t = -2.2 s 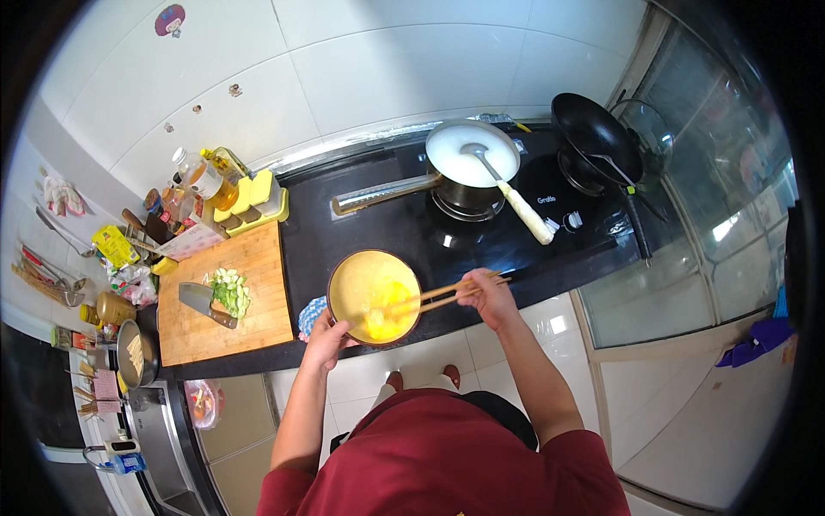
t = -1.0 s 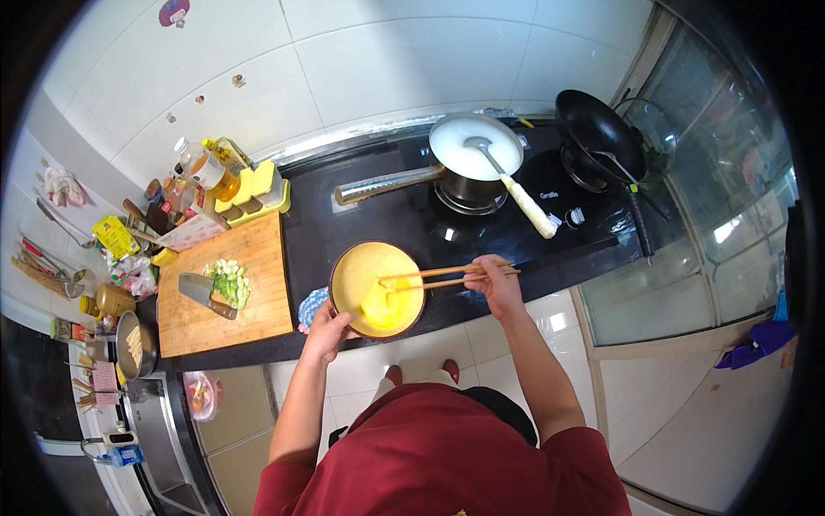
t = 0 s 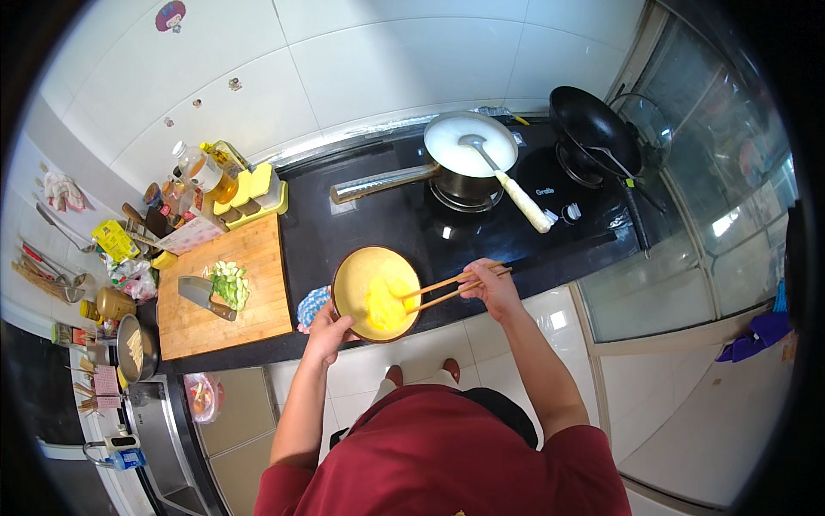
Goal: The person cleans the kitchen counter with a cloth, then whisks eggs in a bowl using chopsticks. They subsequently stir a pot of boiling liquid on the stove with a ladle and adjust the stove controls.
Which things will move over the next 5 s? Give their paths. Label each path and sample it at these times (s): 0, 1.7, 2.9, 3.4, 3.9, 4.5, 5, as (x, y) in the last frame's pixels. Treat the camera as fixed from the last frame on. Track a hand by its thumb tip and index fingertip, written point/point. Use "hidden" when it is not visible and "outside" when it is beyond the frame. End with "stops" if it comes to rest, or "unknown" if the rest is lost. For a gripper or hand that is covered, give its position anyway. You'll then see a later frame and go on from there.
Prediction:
pair of wooden chopsticks: (451, 289) (442, 270) (451, 280) (445, 277) (444, 274) (444, 284) (447, 272)

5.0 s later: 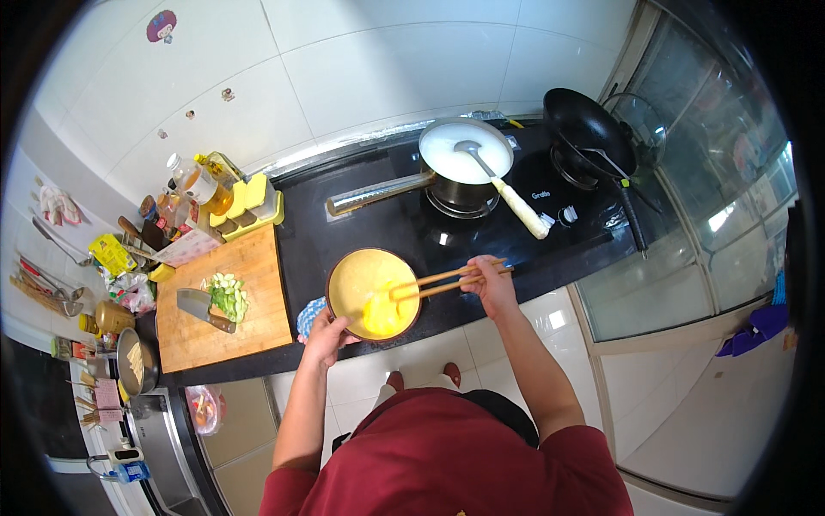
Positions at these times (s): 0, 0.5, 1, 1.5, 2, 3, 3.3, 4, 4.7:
yellow bowl with brown rim: (373, 295) (369, 293) (369, 294) (369, 293) (367, 289) (363, 257) (356, 251) stops
pair of wooden chopsticks: (446, 281) (441, 275) (444, 280) (441, 286) (436, 282) (408, 251) (392, 255) stops
blue and pink cloth: (309, 316) (309, 316) (309, 316) (309, 316) (309, 316) (309, 316) (309, 316) (310, 273) (375, 309)
left hand: (349, 318)/(350, 305) (347, 315)/(348, 304) (348, 316)/(347, 303) (347, 314)/(348, 302) (346, 310)/(346, 298) (349, 278)/(349, 273) (340, 268)/(341, 269) (317, 297)/(316, 263) (373, 327)/(371, 302)
right hand: (474, 262)/(467, 266) (469, 260)/(462, 265) (471, 254)/(465, 259) (466, 257)/(460, 263) (460, 255)/(455, 259) (424, 250)/(425, 246) (408, 255)/(408, 251) (433, 307)/(428, 307) (468, 320)/(463, 320)

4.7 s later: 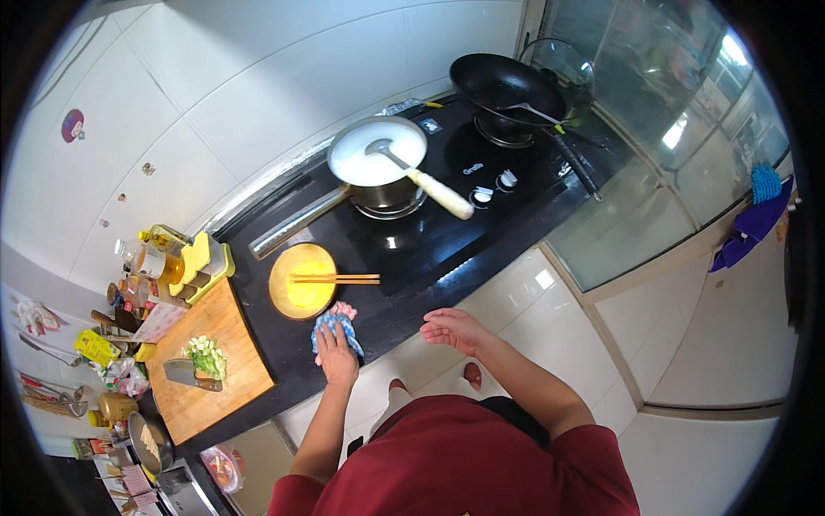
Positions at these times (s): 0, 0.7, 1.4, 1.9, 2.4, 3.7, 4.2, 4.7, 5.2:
blue and pink cloth: (336, 332) (482, 266) (294, 344) (315, 346) stops
metal ladle with cream handle: (416, 175) (416, 175) (415, 173) (440, 171) (414, 177) (411, 167) (444, 168) (410, 170) (437, 144)
left hand: (346, 347)/(337, 323) (474, 290)/(485, 266) (300, 360)/(293, 338) (283, 310)/(257, 305) (258, 250)/(252, 247) stops
right hand: (432, 316)/(427, 318) (513, 291)/(506, 292) (441, 209)/(433, 174) (477, 193)/(461, 177) (453, 192)/(438, 178) (446, 186)/(429, 172) (484, 184)/(466, 171) (448, 186)/(437, 174) (463, 151)/(461, 147)

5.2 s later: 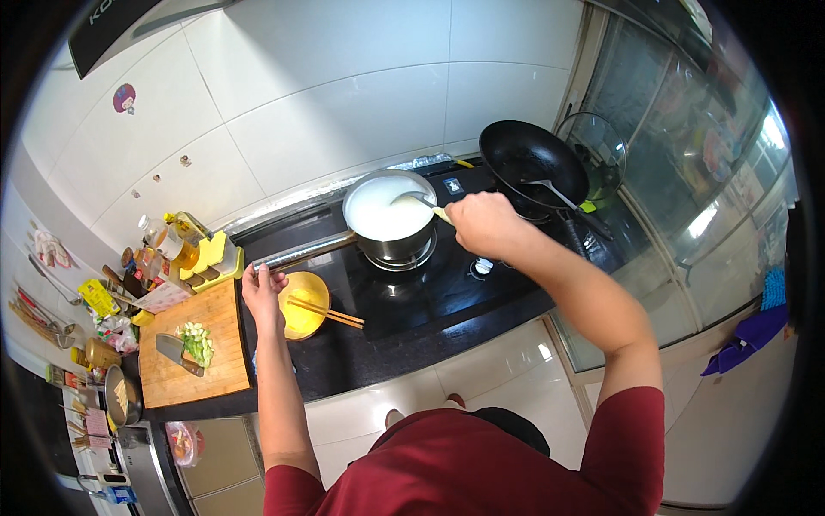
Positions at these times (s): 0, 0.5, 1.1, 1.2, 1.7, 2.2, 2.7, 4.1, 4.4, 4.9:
metal ladle with cream handle: (442, 213) (430, 222) (445, 217) (452, 216) (462, 211) (425, 241) (436, 226) (448, 226) (426, 244) (420, 219)
left hand: (262, 264)/(264, 262) (263, 263)/(266, 261) (263, 264)/(263, 261) (263, 264)/(264, 261) (263, 265)/(263, 261) (262, 264)/(264, 263) (263, 265)/(264, 262) (275, 270)/(253, 260) stops
right hand: (463, 226)/(464, 221) (461, 210)/(458, 219) (485, 221)/(473, 227) (493, 221)/(481, 227) (506, 240)/(491, 221) (464, 261)/(447, 246) (467, 251)/(454, 234) (477, 251)/(469, 243) (458, 266)/(449, 256) (446, 245)/(440, 231)

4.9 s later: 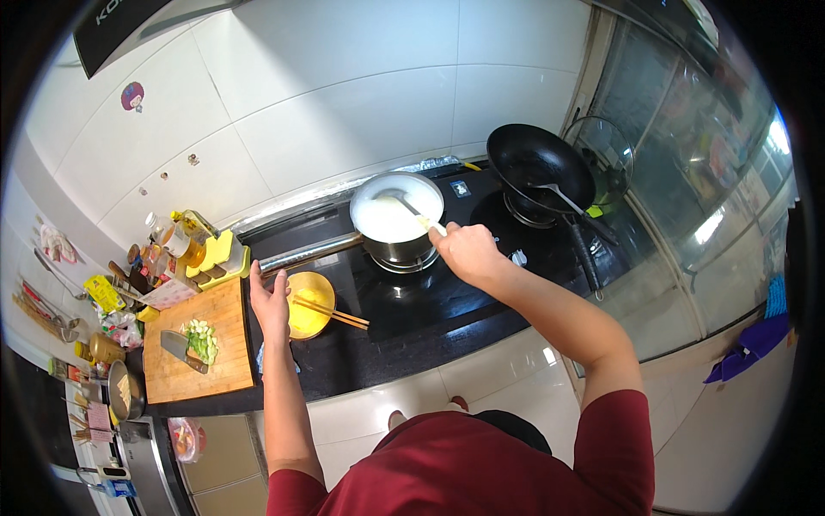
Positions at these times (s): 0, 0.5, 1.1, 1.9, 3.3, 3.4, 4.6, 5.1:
metal ladle with cream handle: (424, 222) (449, 212) (427, 234) (456, 215) (455, 219) (455, 218) (429, 227) (446, 228)
left hand: (281, 273)/(257, 261) (283, 274)/(257, 261) (283, 274)/(256, 261) (283, 291)/(255, 279) (308, 303)/(296, 291) (308, 302)/(296, 291) (307, 310)/(295, 299) (311, 311)/(299, 300)
right hand: (450, 248)/(444, 235) (478, 220)/(466, 212) (461, 233)/(447, 236) (496, 238)/(482, 225) (500, 237)/(483, 228) (500, 238)/(484, 228) (462, 253)/(448, 235) (480, 241)/(469, 230)

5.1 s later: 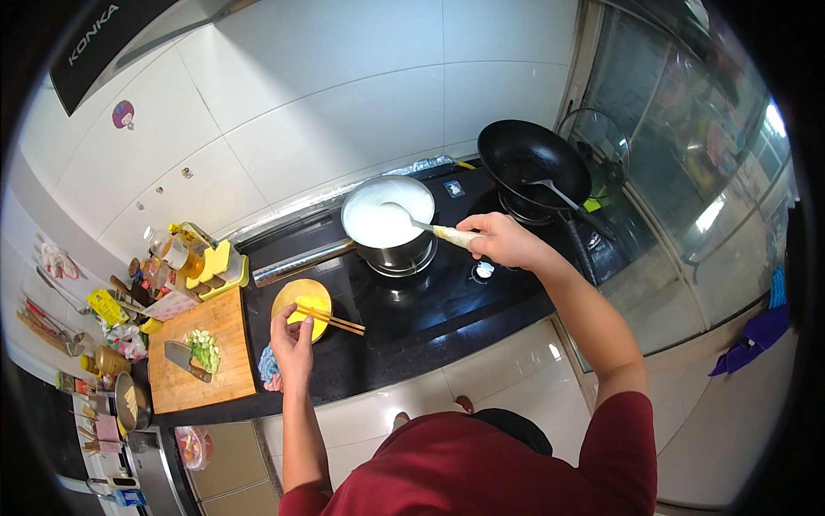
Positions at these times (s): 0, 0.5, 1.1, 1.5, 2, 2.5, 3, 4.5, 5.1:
metal ladle with cream handle: (438, 231) (424, 237) (453, 217) (448, 219) (431, 243) stops
left hand: (307, 319)/(295, 308) (303, 322)/(291, 311) (310, 318)/(298, 306) (311, 319)/(299, 307) (313, 321)/(300, 309) (320, 326)/(306, 314) (321, 335)/(308, 323) (377, 358)/(374, 349) (375, 369)/(370, 362)
right hand: (471, 243)/(461, 232) (469, 234)/(452, 235) (501, 231)/(483, 222) (489, 251)/(477, 225) (464, 276)/(453, 255) (480, 253)/(489, 247) (475, 272)/(484, 265) (477, 306)/(490, 305) (436, 343)/(445, 341)

